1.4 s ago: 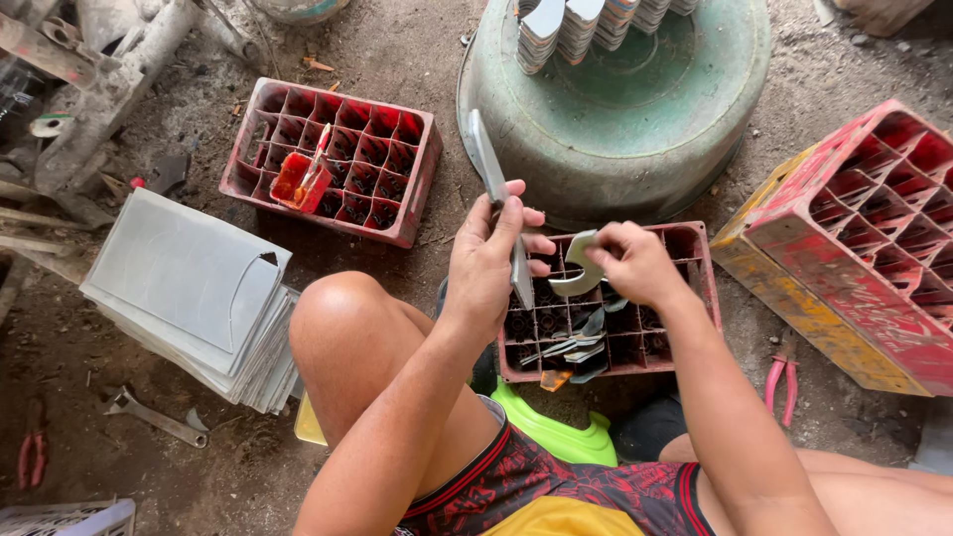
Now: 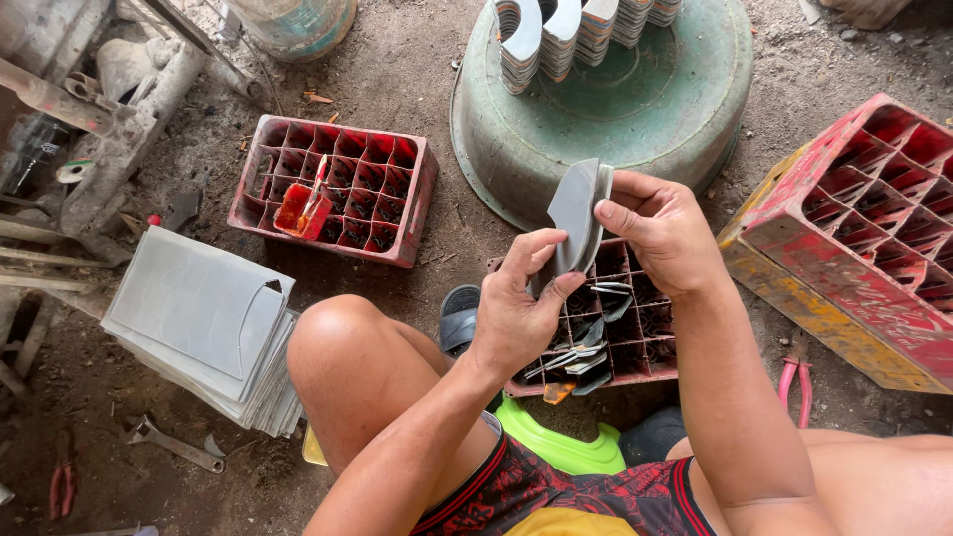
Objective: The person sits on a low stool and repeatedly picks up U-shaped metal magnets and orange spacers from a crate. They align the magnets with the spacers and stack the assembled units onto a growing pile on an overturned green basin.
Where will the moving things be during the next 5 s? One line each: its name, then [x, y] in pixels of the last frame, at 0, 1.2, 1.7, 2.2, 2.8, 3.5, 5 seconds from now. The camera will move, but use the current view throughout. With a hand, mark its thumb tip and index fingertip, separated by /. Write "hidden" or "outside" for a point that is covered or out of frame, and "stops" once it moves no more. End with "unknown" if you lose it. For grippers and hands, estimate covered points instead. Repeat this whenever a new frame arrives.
stack of curved gray metal plates: [578, 217] [587, 229] [593, 235] [602, 230] [580, 224] [580, 248] [607, 285]
left hand: [580, 274]/[561, 233] [592, 284]/[573, 235] [584, 293]/[577, 250] [596, 305]/[597, 249] [566, 255]/[583, 251] [575, 268]/[595, 285] [582, 270]/[604, 323]
right hand: [604, 204]/[589, 178] [610, 207]/[594, 174] [621, 213]/[599, 170] [627, 188]/[606, 170] [619, 187]/[631, 151] [573, 247]/[582, 159] [675, 157]/[622, 191]

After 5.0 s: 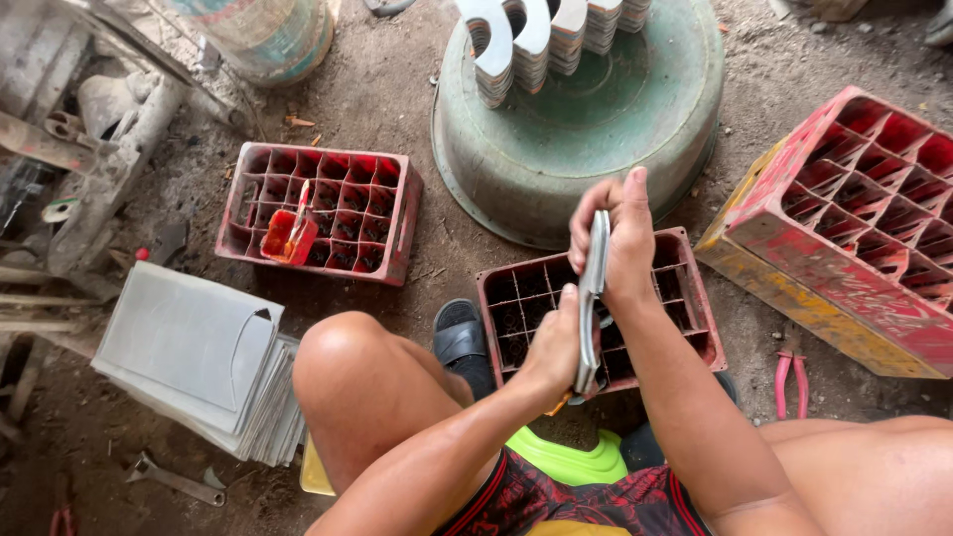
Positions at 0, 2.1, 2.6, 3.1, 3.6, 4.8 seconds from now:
light gray curved metal plate: hidden hidden hidden [590, 298] [538, 280] [518, 279]
dark gray curved metal plate: hidden hidden hidden [594, 312] [596, 314] [664, 260]
left hand: [567, 279]/[593, 331] [555, 223]/[520, 210] [516, 322]/[512, 313] [578, 308]/[570, 301] [587, 302]/[581, 301] [468, 206]/[489, 219]
right hand: [649, 166]/[599, 201] [673, 41]/[679, 35] [632, 286]/[625, 277] [608, 323]/[599, 312] [615, 324]/[604, 316] [664, 213]/[662, 195]

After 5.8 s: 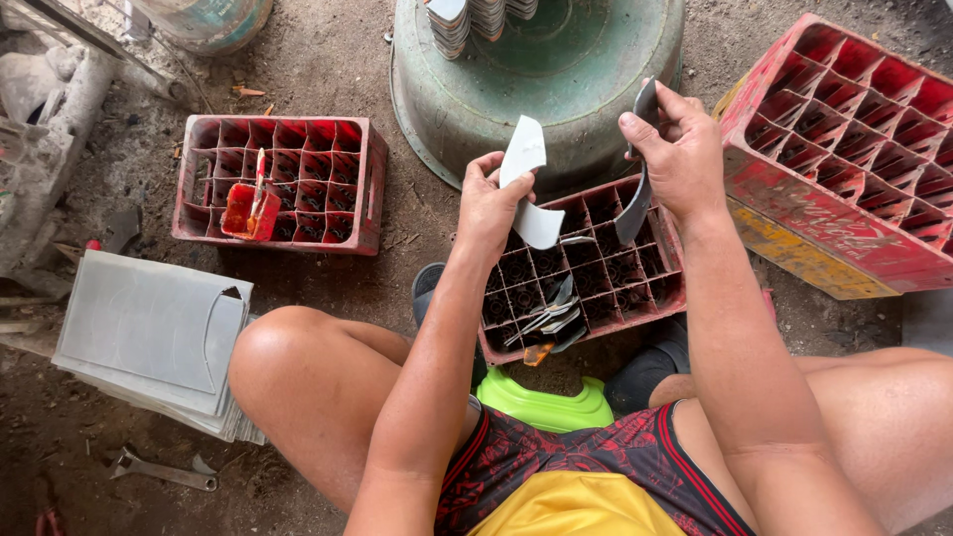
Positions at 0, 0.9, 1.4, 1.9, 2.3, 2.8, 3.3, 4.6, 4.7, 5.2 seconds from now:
light gray curved metal plate: [524, 179] [528, 171] [542, 176] [570, 183] [577, 185] [579, 187] [579, 188] [576, 204] [575, 204] [590, 197]
dark gray curved metal plate: [642, 161] [627, 170] [625, 167] [598, 180] [585, 189] [586, 191] [587, 191] [581, 204] [580, 204] [593, 197]
left hand: [532, 179]/[510, 154] [537, 167]/[531, 145] [549, 177]/[546, 149] [570, 188]/[573, 160] [580, 190]/[578, 159] [581, 193]/[580, 162] [582, 194]/[580, 163] [582, 202]/[572, 192] [586, 205]/[576, 190] [588, 216]/[590, 203]
right hand: [623, 118]/[639, 84] [605, 135]/[626, 101] [615, 124]/[627, 91] [604, 151]/[601, 118] [591, 158]/[583, 128] [590, 158]/[583, 127] [592, 155]/[581, 129] [585, 208]/[581, 114] [583, 203]/[585, 114] [604, 148]/[602, 106]

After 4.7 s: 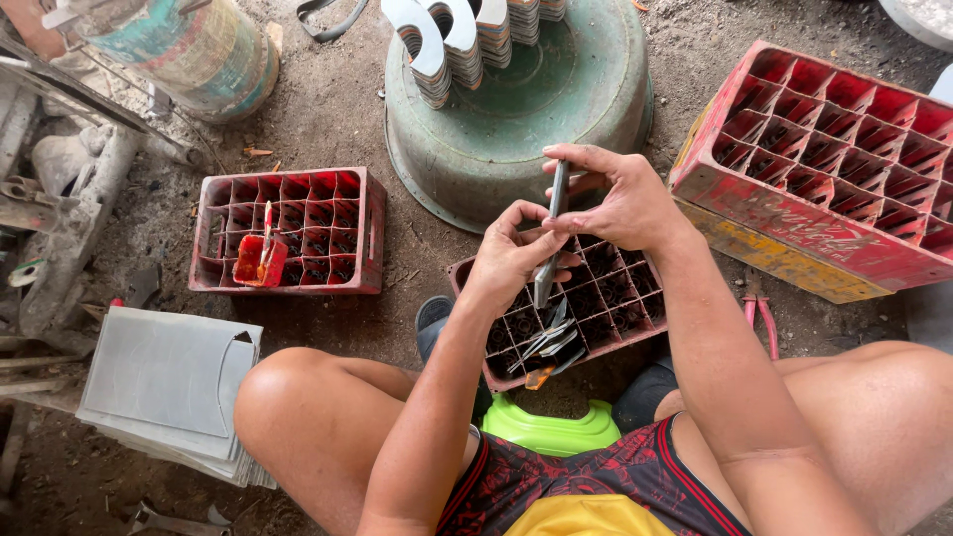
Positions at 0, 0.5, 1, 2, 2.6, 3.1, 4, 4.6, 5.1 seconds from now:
light gray curved metal plate: [551, 231] [566, 223] [570, 237] [458, 208] [482, 212] [497, 210] [534, 218] [536, 219] [545, 238]
dark gray curved metal plate: [555, 231] [569, 223] [573, 237] [461, 208] [483, 212] [499, 210] [537, 218] [539, 219] [548, 238]
gray curved metal plate: hidden hidden hidden [564, 262] [567, 256] [590, 215] [545, 217] [542, 219] [554, 237]
left hand: [562, 230]/[553, 219] [566, 241]/[569, 230] [560, 227]/[576, 257] [453, 195]/[501, 182] [469, 206]/[511, 203] [487, 209]/[531, 194] [536, 223]/[540, 209] [539, 227]/[540, 207] [550, 236]/[562, 240]
right hand: [557, 229]/[550, 150] [571, 179]/[567, 143] [589, 155]/[588, 175] [569, 271]/[559, 258] [560, 238]/[562, 220] [597, 164]/[598, 143] [538, 193]/[533, 153] [536, 191]/[529, 152] [551, 235]/[536, 145]

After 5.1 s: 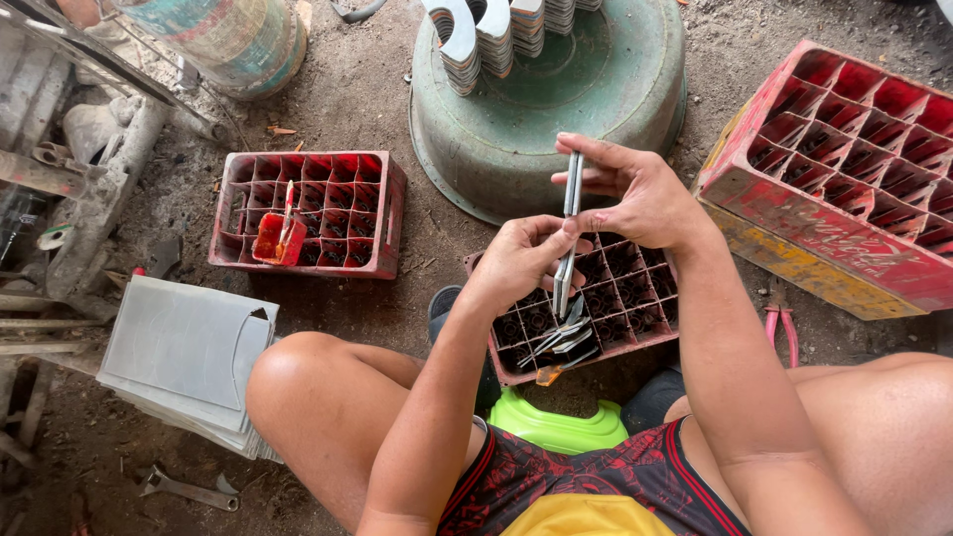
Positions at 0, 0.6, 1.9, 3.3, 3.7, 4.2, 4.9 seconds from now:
light gray curved metal plate: [567, 231] [577, 228] [599, 261] [576, 217] [552, 114] [611, 6] outside
dark gray curved metal plate: [570, 231] [580, 228] [602, 261] [578, 218] [555, 115] [611, 9] outside
gray curved metal plate: [575, 231] [584, 228] [605, 261] [579, 220] [558, 117] [611, 10] outside
left hand: [572, 229]/[584, 234] [587, 239]/[588, 231] [575, 238]/[596, 284] [540, 216]/[577, 235] [550, 169]/[535, 160] [545, 184]/[522, 131] [559, 211]/[542, 163]
right hand: [574, 228]/[564, 134] [589, 189]/[570, 149] [655, 133]/[622, 207] [657, 105]/[600, 158] [594, 96]/[579, 115] [596, 22]/outside outside

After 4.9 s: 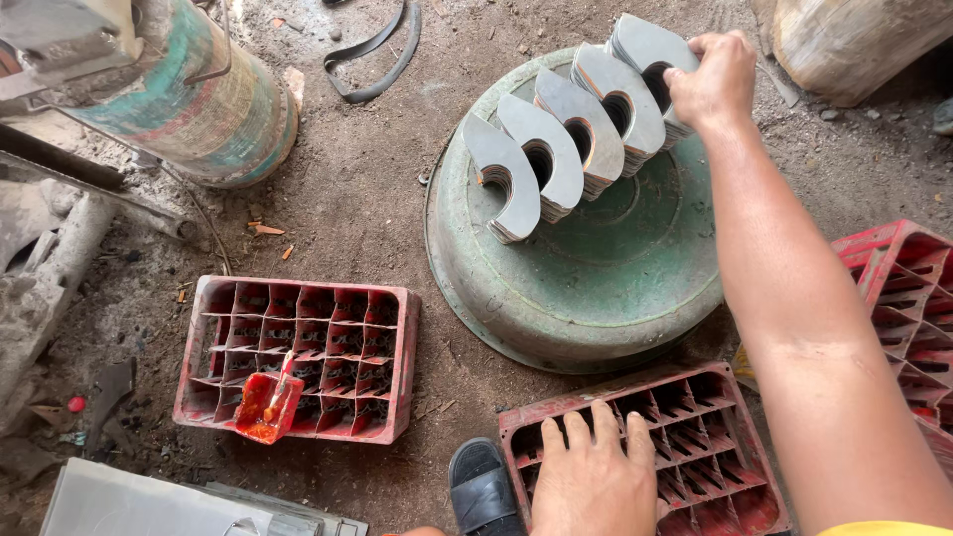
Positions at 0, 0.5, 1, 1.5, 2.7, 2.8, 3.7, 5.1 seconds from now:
dark curved metal plate: hidden hidden hidden outside outside outside [582, 476] [580, 453]
left hand: [654, 502]/[624, 412] [648, 494]/[623, 405] [614, 469]/[592, 412] [579, 531]/[587, 525] outside/[624, 518] outside/[611, 528] [603, 522]/[598, 510] [569, 482]/[566, 462]
right hand: [667, 77]/[694, 50] [671, 74]/[694, 47] [774, 167]/[785, 158] [692, 470]/[685, 454] outside/[625, 528] outside/[628, 528] [630, 526]/[619, 494] outside

